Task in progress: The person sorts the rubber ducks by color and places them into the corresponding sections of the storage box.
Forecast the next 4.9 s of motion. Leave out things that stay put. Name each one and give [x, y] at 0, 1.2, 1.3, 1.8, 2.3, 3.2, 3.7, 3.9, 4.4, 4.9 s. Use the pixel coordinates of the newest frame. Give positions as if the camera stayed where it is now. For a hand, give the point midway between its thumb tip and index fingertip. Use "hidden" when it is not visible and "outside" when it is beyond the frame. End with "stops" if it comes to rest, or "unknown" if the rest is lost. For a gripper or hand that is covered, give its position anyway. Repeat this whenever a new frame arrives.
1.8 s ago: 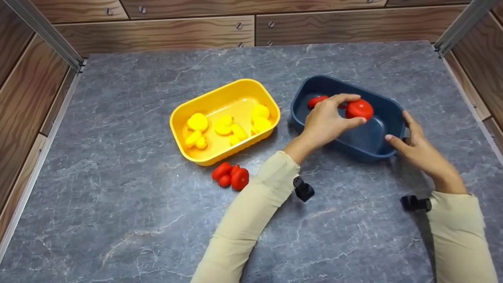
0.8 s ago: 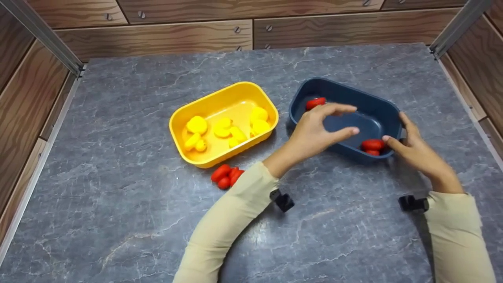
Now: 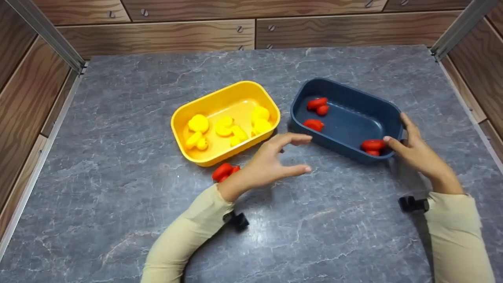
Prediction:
red rubber duck: [235, 169] [235, 169] [235, 169] [238, 177] [239, 179] [241, 178] [241, 169] [242, 166] [240, 160] [253, 155]
left hand: [316, 157] [254, 169] [253, 169] [255, 178] [252, 183] [252, 184] [253, 174] [253, 171] [252, 166] [261, 159]

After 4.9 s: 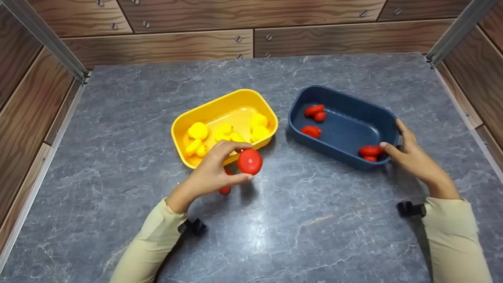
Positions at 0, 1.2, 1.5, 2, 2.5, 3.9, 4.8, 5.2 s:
red rubber duck: [250, 162] [324, 142] [335, 138] [341, 129] [346, 121] [351, 148] stops
left hand: [259, 166] [331, 148] [343, 143] [347, 134] [351, 126] [340, 124] [298, 156] [263, 167]

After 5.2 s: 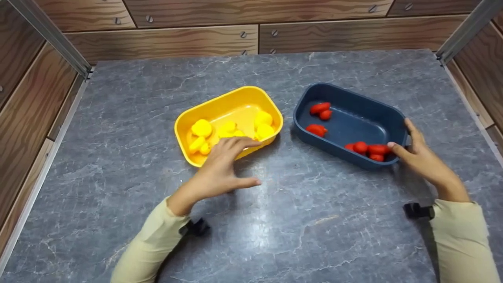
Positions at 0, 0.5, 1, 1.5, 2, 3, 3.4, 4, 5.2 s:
red rubber duck: [225, 179] [225, 179] [225, 179] [225, 180] [226, 179] [225, 165] [233, 158] [276, 141] [347, 114]
left hand: [268, 166] [242, 178] [241, 183] [238, 184] [238, 183] [237, 170] [246, 161] [288, 146] [355, 120]

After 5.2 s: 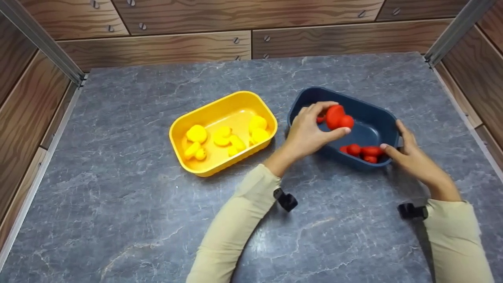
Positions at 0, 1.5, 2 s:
red rubber duck: [339, 118] [337, 132] [337, 132]
left hand: [348, 123] [362, 124] [347, 121]

